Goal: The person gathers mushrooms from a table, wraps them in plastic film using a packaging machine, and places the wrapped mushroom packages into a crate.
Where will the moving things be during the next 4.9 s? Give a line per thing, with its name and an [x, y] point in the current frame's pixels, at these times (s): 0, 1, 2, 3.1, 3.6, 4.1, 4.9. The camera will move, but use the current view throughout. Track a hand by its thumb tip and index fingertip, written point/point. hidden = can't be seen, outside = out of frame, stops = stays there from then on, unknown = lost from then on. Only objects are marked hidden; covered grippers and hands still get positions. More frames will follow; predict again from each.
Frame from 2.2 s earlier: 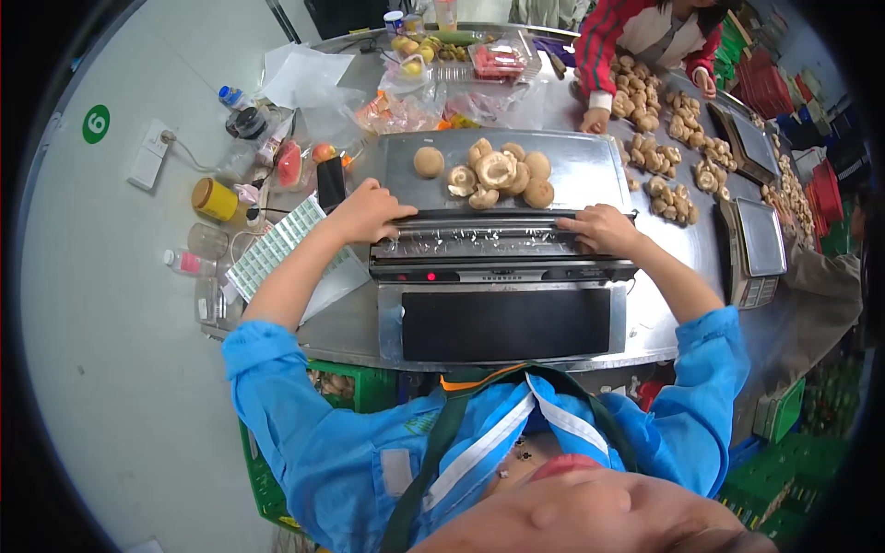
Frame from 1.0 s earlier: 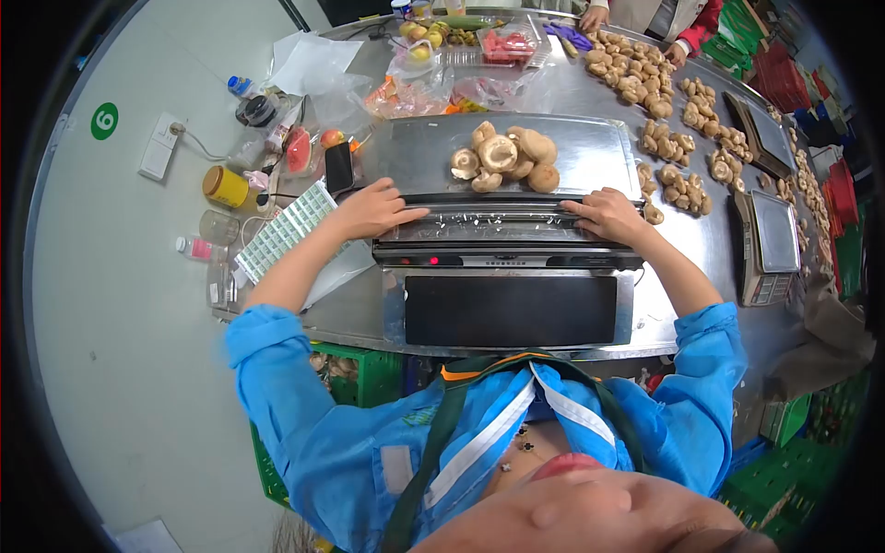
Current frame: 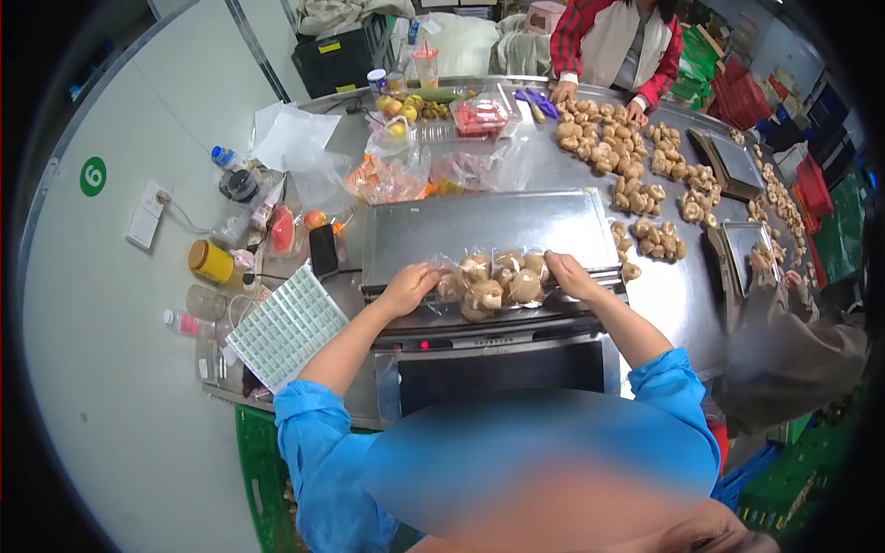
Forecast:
clear tray of mushrooms: [491, 282] [505, 418] [313, 487] hidden hidden hidden hidden
clear tray of mushrooms: [658, 239] [658, 239] [658, 239] [658, 239] [657, 280] [643, 244] [482, 250]
clear plastic wrapping film: [491, 274] [487, 302] stops
left hand: [440, 269]/[445, 270] [465, 446]/[462, 444] [293, 507]/[294, 494] [659, 372]/[660, 346] [681, 288]/[658, 262] [661, 271]/[636, 228] [382, 307]/[409, 298]
right hand: [544, 248]/[536, 259] [529, 424]/[518, 426] [336, 532]/[316, 509] [701, 288]/[700, 283] [687, 272]/[687, 267] [674, 247]/[685, 223] [577, 297]/[556, 282]

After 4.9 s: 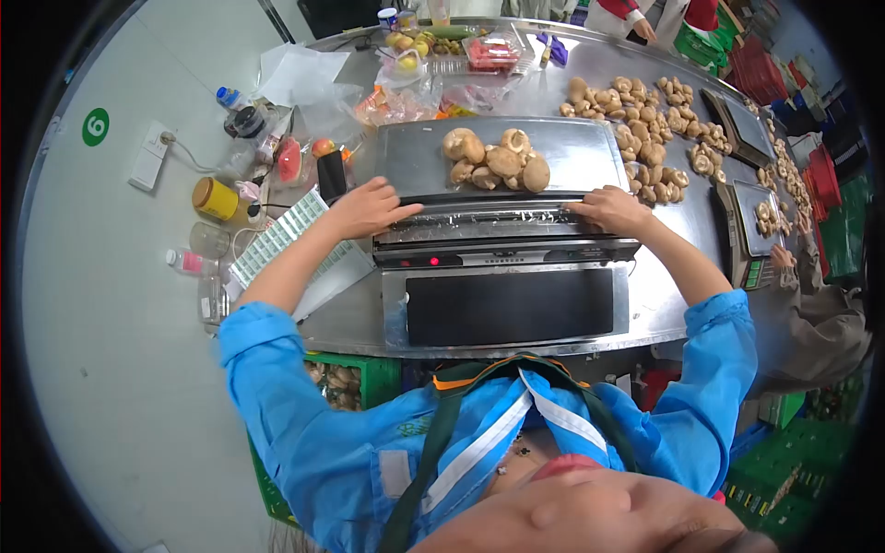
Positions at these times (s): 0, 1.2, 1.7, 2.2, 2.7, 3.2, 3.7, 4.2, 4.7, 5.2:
clear tray of mushrooms: [496, 160] [511, 246] [506, 364] [521, 437] [341, 445] [359, 438] hidden hidden hidden hidden
clear tray of mushrooms: [640, 182] [640, 182] [640, 182] [640, 182] [640, 182] [640, 182] [640, 182] [623, 191] [676, 270] [687, 282]
clear plastic wrapping film: [491, 218] [500, 236] [501, 226] stops
left hand: [393, 216]/[421, 206] [443, 227]/[451, 246] [439, 364]/[440, 378] [532, 418]/[542, 420] [332, 445]/[331, 428] [347, 440]/[359, 443] [434, 390]/[424, 370] [616, 343]/[604, 327] [674, 312]/[671, 292] [690, 285]/[675, 245]
right hand: [590, 218]/[569, 201] [563, 216]/[551, 232] [561, 355]/[557, 364] [550, 386]/[532, 364] [386, 468]/[361, 420] [441, 406]/[447, 373] [669, 259]/[670, 249] [611, 181]/[615, 162] [668, 275]/[665, 254] [700, 281]/[712, 278]

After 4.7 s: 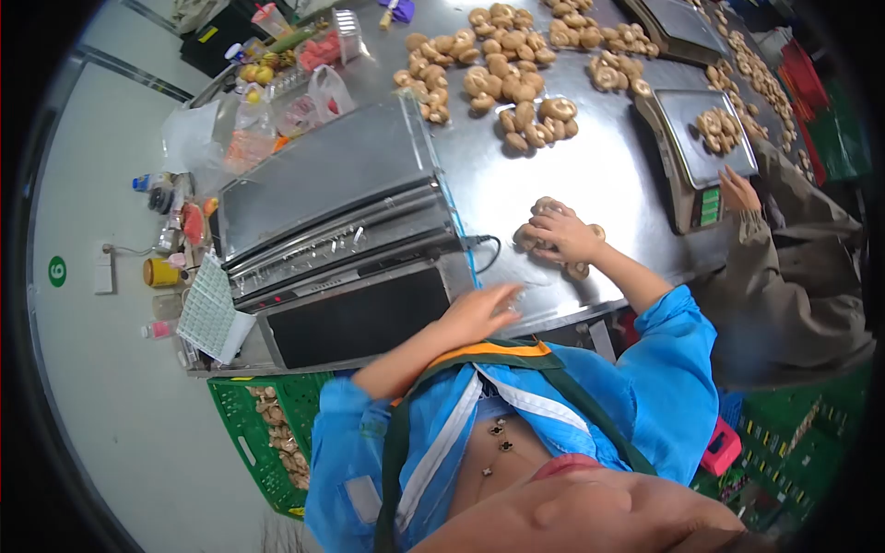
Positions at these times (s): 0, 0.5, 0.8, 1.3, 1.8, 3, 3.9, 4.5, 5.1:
clear tray of mushrooms: [557, 238] [586, 245] [458, 165] [266, 212] [256, 215] [315, 319] [319, 441] [288, 476] hidden
left hand: [516, 317]/[516, 287] [584, 253]/[557, 203] [449, 184]/[399, 140] [240, 227]/[229, 208] [230, 270]/[234, 259] [281, 324]/[291, 332] [325, 445]/[329, 434] [289, 478]/[293, 473] [281, 448]/[284, 449]
right hand: [541, 249]/[526, 226] [602, 245]/[627, 233] [483, 171]/[525, 130] [280, 215]/[298, 164] [335, 228]/[329, 221] [357, 303]/[367, 302] [334, 432]/[324, 403] [275, 459]/[261, 445] [302, 427]/[296, 417]

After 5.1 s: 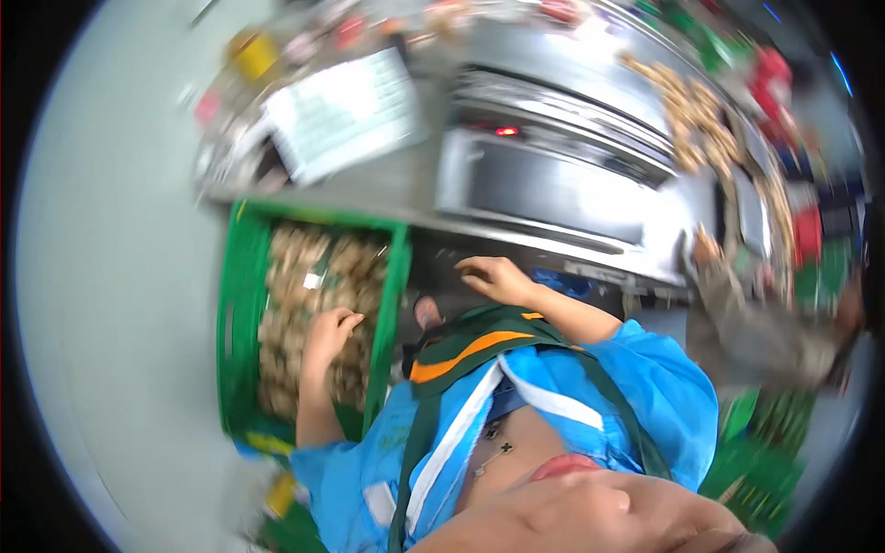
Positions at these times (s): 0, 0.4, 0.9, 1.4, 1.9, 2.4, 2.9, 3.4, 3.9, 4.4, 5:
clear tray of mushrooms: [683, 154] [683, 154] [678, 155] [702, 137] [584, 74] [590, 70] [590, 70] [594, 94] [578, 174] [558, 243] [597, 267]
clear plastic wrapping film: [559, 127] [559, 127] [559, 127] [559, 127] [559, 127] [559, 127] [595, 41] [574, 104] [562, 161] [576, 127] [576, 127]
left hand: [363, 320]/[357, 325] [670, 240]/[674, 223] [683, 138]/[668, 127] [710, 132]/[696, 114] [582, 52]/[565, 40] [508, 75]/[532, 79] outside [564, 56]/[561, 67] [537, 133]/[537, 151] [486, 220]/[482, 244] [566, 231]/[575, 237]
right hand: [472, 281]/[464, 266] [699, 223]/[700, 220] [703, 149]/[697, 149] [723, 139]/[720, 135] [620, 66]/[617, 66] [652, 134]/[644, 118] [673, 39]/[665, 37] [640, 83]/[628, 83] [624, 158]/[609, 173] [626, 240]/[623, 252] [644, 248]/[626, 236]

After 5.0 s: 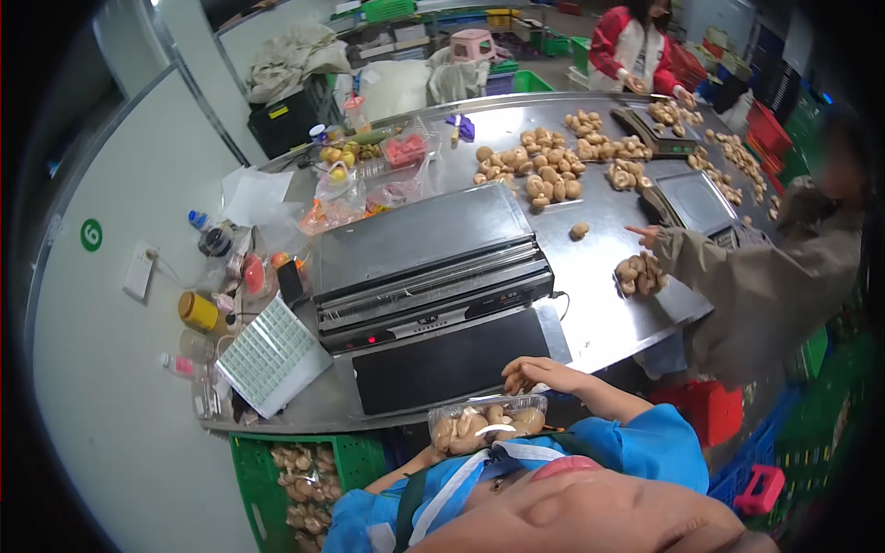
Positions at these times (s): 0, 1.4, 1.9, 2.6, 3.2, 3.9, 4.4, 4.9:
clear tray of mushrooms: [487, 423] outside outside hidden hidden hidden hidden hidden
clear tray of mushrooms: [552, 187] [552, 187] [552, 187] [552, 187] [546, 182] [582, 256] [589, 252] [577, 257]
left hand: [431, 414]/[455, 408] outside [310, 536]/[296, 538] [500, 339]/[501, 334] [496, 337]/[497, 331] [502, 334]/[503, 329] [636, 305]/[616, 282] [562, 247]/[537, 244]
right hand: [511, 396]/[496, 388] [357, 481]/[350, 469] [402, 450]/[397, 438] [572, 220]/[575, 212] [551, 166]/[551, 158] [568, 248]/[569, 240] [664, 247]/[662, 245] [595, 242]/[603, 238]

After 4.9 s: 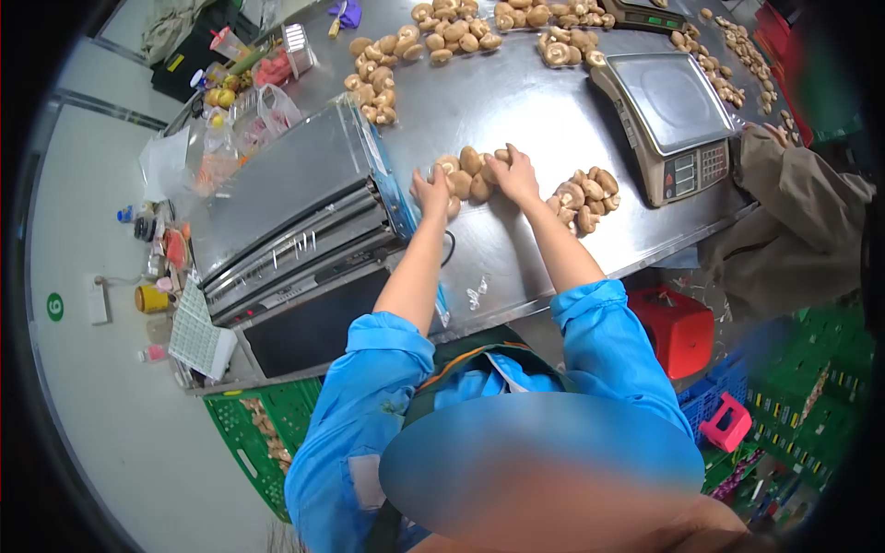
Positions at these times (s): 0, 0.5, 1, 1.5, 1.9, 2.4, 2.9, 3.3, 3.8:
clear tray of mushrooms: [467, 177] [602, 76] [679, 98] [678, 99] [678, 99] [678, 99] [678, 99] [680, 102] [621, 54]
single brown mushroom: hidden hidden hidden [705, 101] [705, 101] [725, 114] [751, 179] [707, 136] hidden
left hand: [442, 167]/[411, 165] [591, 71]/[565, 49] [661, 78]/[639, 60] [621, 55]/[615, 57] [655, 70]/[642, 62] [647, 70]/[636, 61] [636, 65]/[626, 57] [673, 85]/[642, 64] [608, 50]/[565, 27]
right hand: [489, 158]/[511, 145] [633, 74]/[647, 71] [712, 99]/[718, 101] [763, 140]/[759, 134] [729, 104]/[727, 101] [729, 121]/[735, 111] [763, 168]/[759, 160] [702, 118]/[704, 107] [658, 88]/[659, 55]

